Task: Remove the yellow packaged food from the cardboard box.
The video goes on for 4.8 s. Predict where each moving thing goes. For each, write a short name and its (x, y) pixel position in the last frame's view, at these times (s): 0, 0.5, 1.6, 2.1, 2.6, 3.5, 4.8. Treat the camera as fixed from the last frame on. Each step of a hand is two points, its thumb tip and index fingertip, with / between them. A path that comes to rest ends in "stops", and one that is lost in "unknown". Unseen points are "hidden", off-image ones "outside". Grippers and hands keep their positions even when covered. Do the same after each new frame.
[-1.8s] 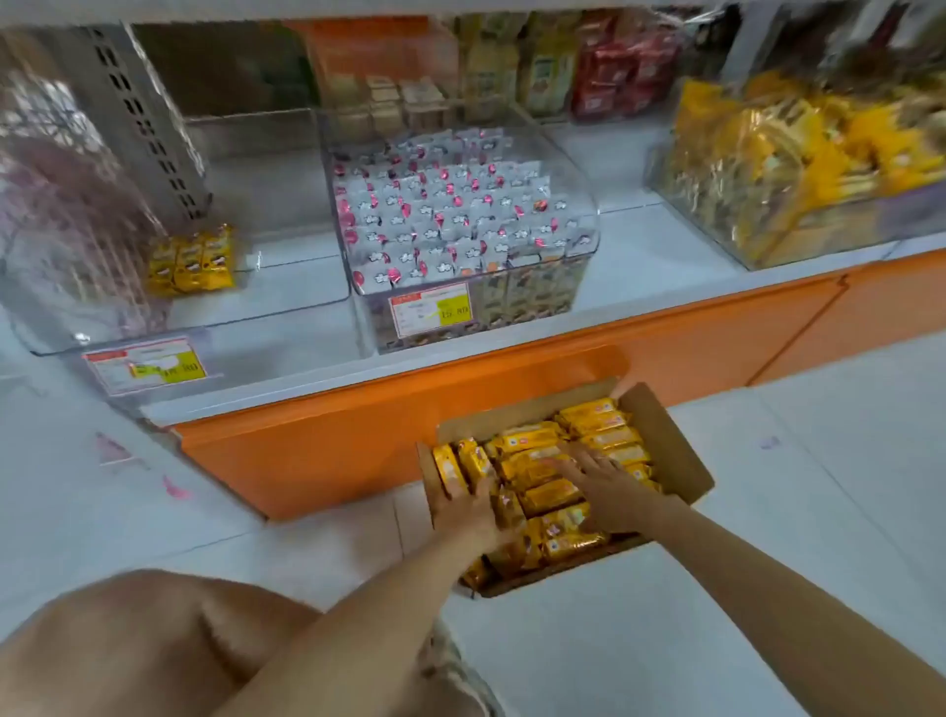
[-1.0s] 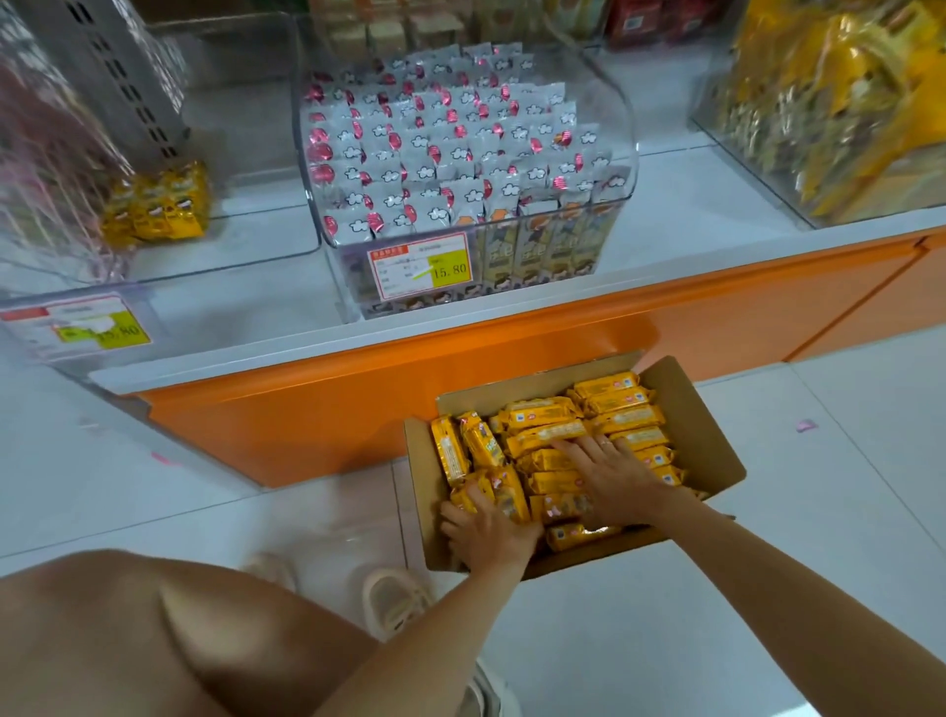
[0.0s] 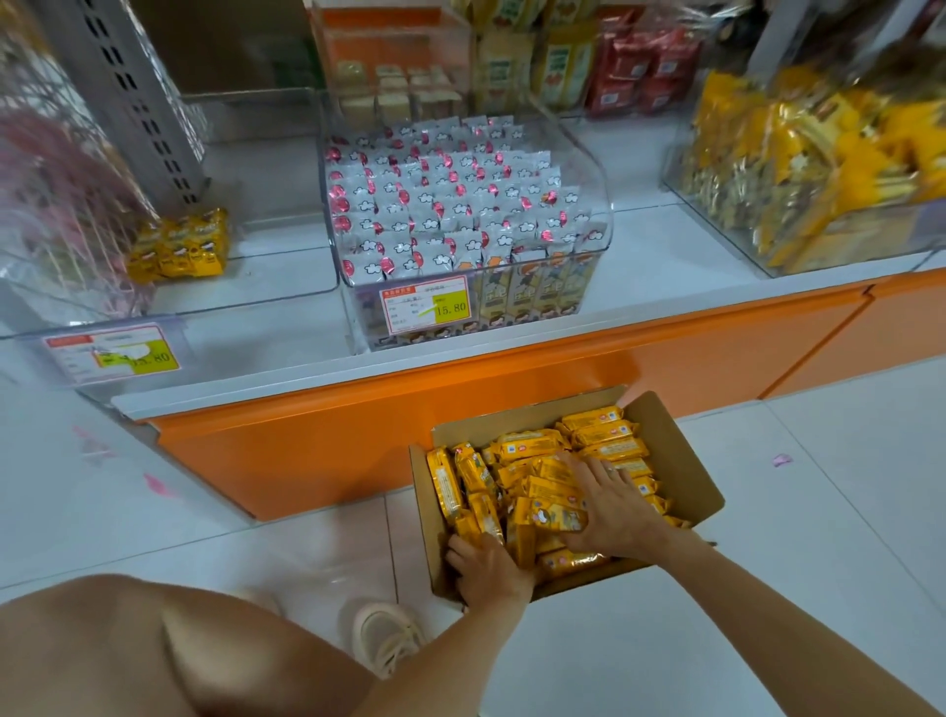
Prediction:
yellow snack packet: (553, 514) (562, 507) (477, 400) (289, 215) (201, 182) (254, 311) (227, 244)
yellow snack packet: (554, 491) (563, 482) (476, 351) (279, 155) (183, 142) (240, 260) (242, 255)
yellow snack packet: (466, 528) (476, 525) (350, 339) (186, 232) (122, 273) (50, 270) (135, 276)
yellow snack packet: hidden hidden hidden hidden hidden (232, 283) (207, 281)
yellow snack packet: (486, 516) (496, 513) (338, 422) (184, 265) (152, 306) stops
left hand: (546, 558)/(492, 544) (546, 569)/(487, 535) (379, 430)/(361, 369) (226, 297)/(202, 256) (98, 252)/(94, 241) (44, 268)/(42, 256) (123, 280)/(139, 274)
right hand: (552, 535)/(560, 445) (558, 526)/(567, 438) (484, 447)/(484, 285) (320, 259)/(302, 70) (233, 215)/(205, 88) (248, 298)/(253, 248) (260, 234)/(224, 235)

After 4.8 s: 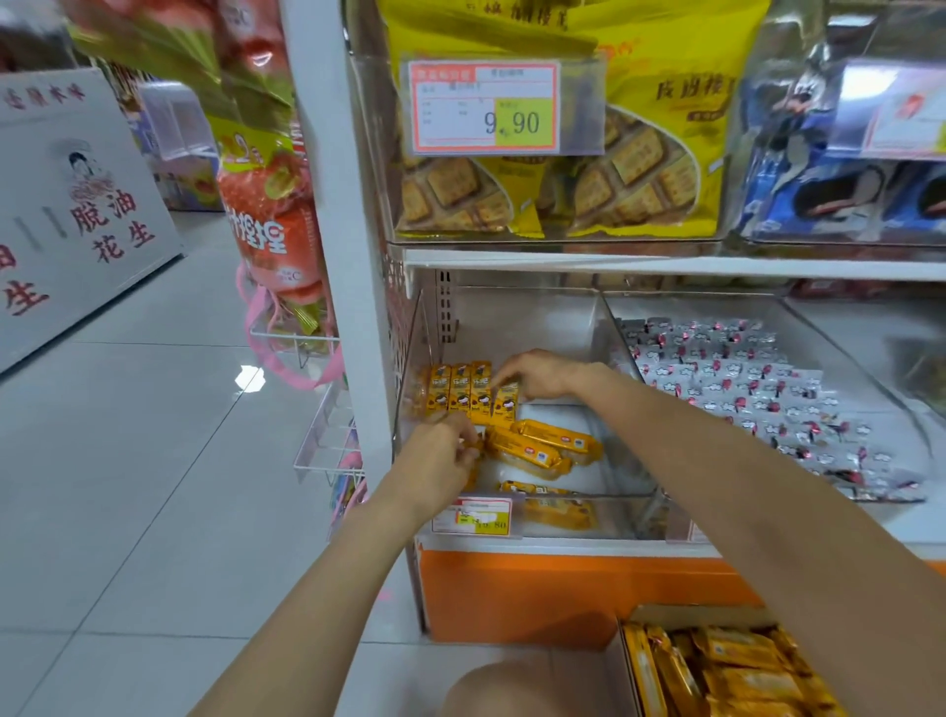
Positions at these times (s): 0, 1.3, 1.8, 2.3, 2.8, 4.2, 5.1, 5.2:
yellow snack packet: (559, 438) (544, 394) (531, 372) (531, 380) (500, 388) hidden (521, 391) (521, 391)
yellow snack packet: (473, 439) (475, 438) (476, 433) (468, 436) (475, 436) (516, 422) (543, 392) (543, 391)
left hand: (467, 443)/(474, 437) (491, 435)/(465, 443) (501, 434)/(480, 436) (485, 437)/(472, 420) (492, 438)/(482, 423) (521, 402)/(508, 398) (495, 454)/(490, 430) (500, 450)/(494, 429)
right hand: (527, 393)/(494, 387) (538, 415)/(563, 399) (532, 397)/(545, 392) (530, 391)/(543, 388) (514, 381)/(483, 374) (544, 417)/(514, 391) (539, 402)/(559, 400) (543, 401)/(559, 401)

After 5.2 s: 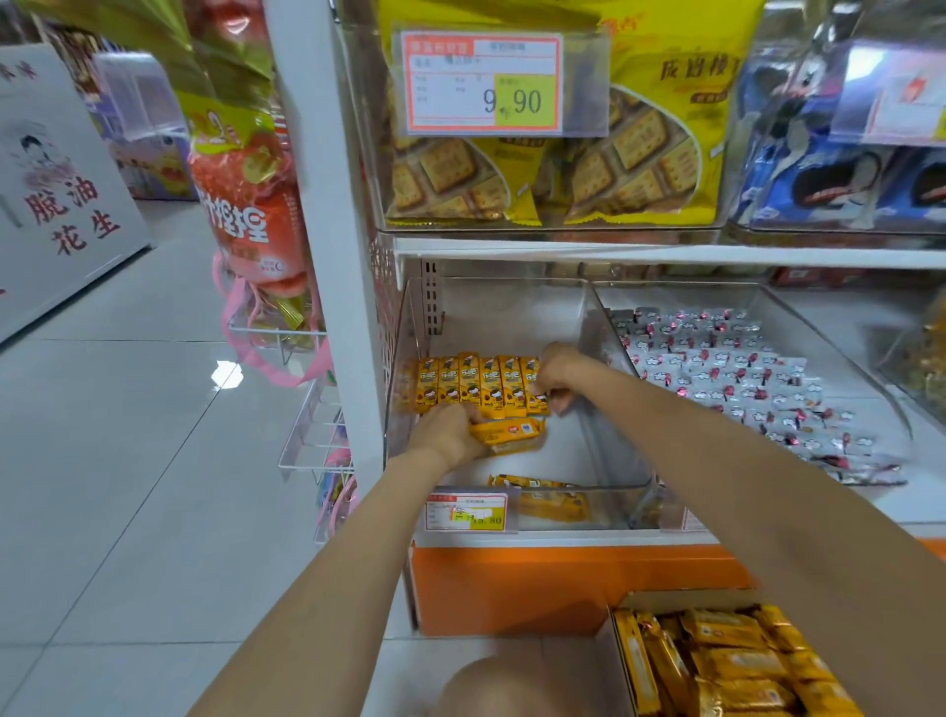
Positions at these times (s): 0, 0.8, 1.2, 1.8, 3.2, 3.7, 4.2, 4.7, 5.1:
yellow snack packet: (507, 432) (513, 398) (514, 383) (560, 370) hidden (562, 396) stops
yellow snack packet: (547, 501) (547, 501) (547, 501) (548, 496) (526, 419) (549, 341) (568, 336) (572, 369) (572, 389)
left hand: (492, 443)/(485, 422) (509, 426)/(496, 382) (517, 409)/(497, 369) (500, 491)/(509, 484) (513, 419)/(507, 405) (521, 416)/(502, 389) (552, 432)/(571, 388) (562, 426)/(547, 377) (574, 414)/(565, 361)
right hand: (533, 393)/(549, 393) (543, 416)/(522, 387) (520, 359)/(517, 368) (548, 368)/(536, 351) (551, 443)/(524, 405) (565, 347)/(556, 329) (555, 329)/(555, 310) (556, 355)/(571, 353) (577, 333)/(570, 329)

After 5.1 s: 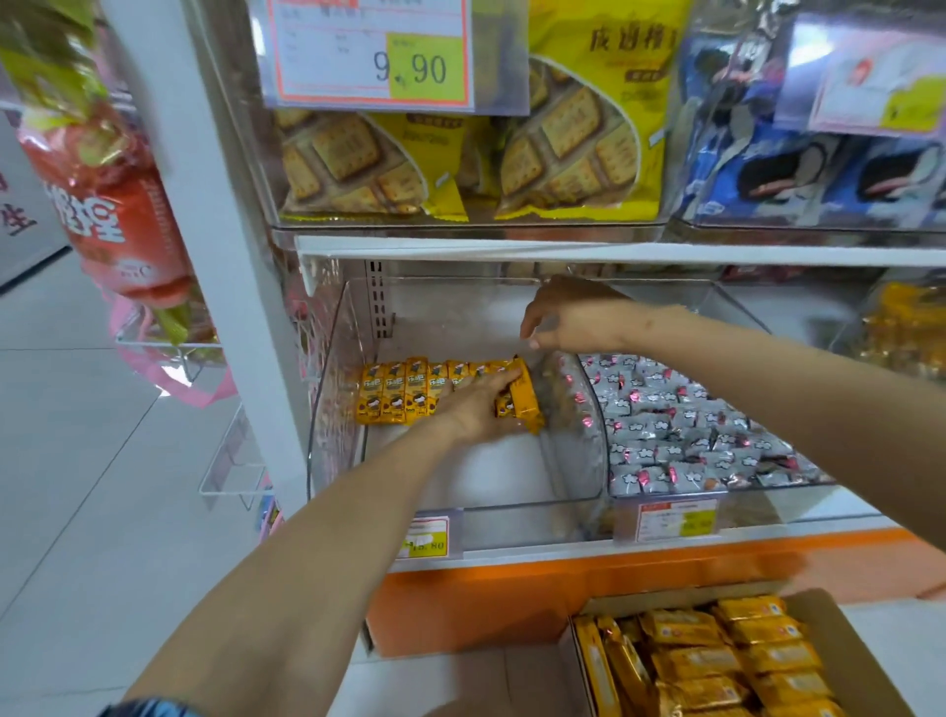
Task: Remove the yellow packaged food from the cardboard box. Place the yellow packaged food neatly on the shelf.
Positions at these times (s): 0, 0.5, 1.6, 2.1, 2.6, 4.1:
yellow snack packet: (525, 393) (524, 393) (524, 375) (522, 375) (522, 375) (516, 364)
left hand: (527, 421)/(517, 364) (539, 430)/(514, 371) (512, 432)/(503, 373) (499, 436)/(488, 380) (465, 435)/(406, 361) (674, 685)/(671, 653)
right hand: (526, 336)/(519, 331) (555, 357)/(540, 357) (550, 355)/(536, 352) (546, 350)/(530, 347) (541, 357)/(528, 356) (742, 691)/(722, 635)

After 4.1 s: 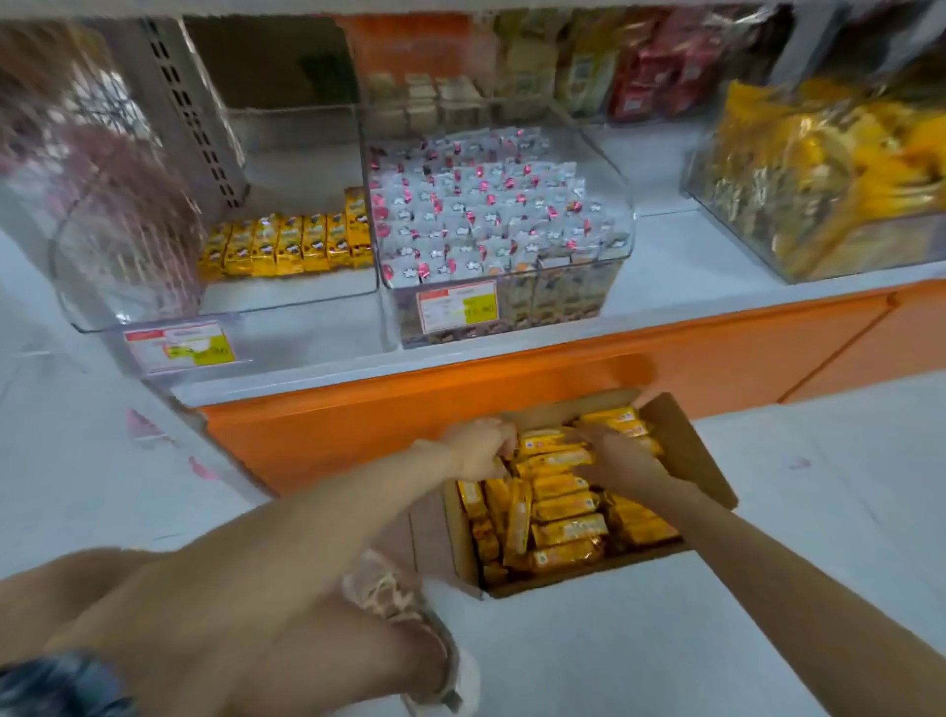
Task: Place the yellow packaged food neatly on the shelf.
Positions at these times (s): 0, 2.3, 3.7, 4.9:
yellow snack packet: hidden (532, 385) (118, 220) (165, 148)
yellow snack packet: hidden (387, 342) (284, 296) (284, 296)
yellow snack packet: hidden (383, 369) (282, 309) (325, 350)
yellow snack packet: hidden (554, 379) hidden (254, 259)
left hand: (505, 468)/(509, 447) (361, 401)/(374, 349) (173, 256)/(177, 249) (242, 267)/(235, 255)
right hand: (571, 468)/(562, 431) (570, 405)/(572, 316) (301, 259)/(283, 249) (306, 201)/(305, 172)

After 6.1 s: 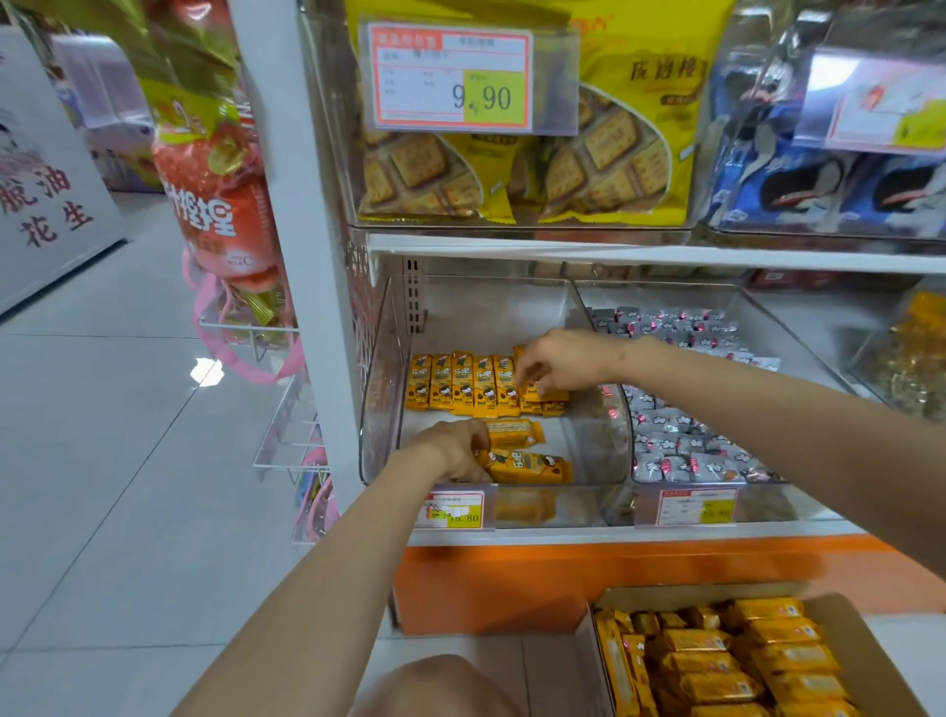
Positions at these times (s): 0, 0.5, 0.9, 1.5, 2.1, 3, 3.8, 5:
yellow snack packet: (525, 467) (519, 465) (516, 434) (503, 362) (511, 382) hidden (509, 374) hidden
yellow snack packet: (522, 506) (522, 506) (516, 501) (485, 443) (470, 407) (500, 378) (481, 368) hidden
yellow snack packet: (510, 433) (510, 433) (510, 433) (510, 433) (510, 433) (510, 433) (499, 435) (496, 379)
left hand: (489, 479)/(486, 445) (504, 470)/(480, 449) (478, 481)/(471, 450) (476, 449)/(473, 420) (467, 398)/(449, 377) (467, 373)/(461, 401) (473, 448)/(470, 418) (458, 373)/(464, 395)
right hand: (534, 391)/(513, 386) (535, 451)/(519, 439) (537, 433)/(547, 417) (498, 356)/(510, 336) (527, 402)/(491, 375) (513, 389)/(507, 365) (478, 335)/(479, 318) (519, 395)/(504, 358)

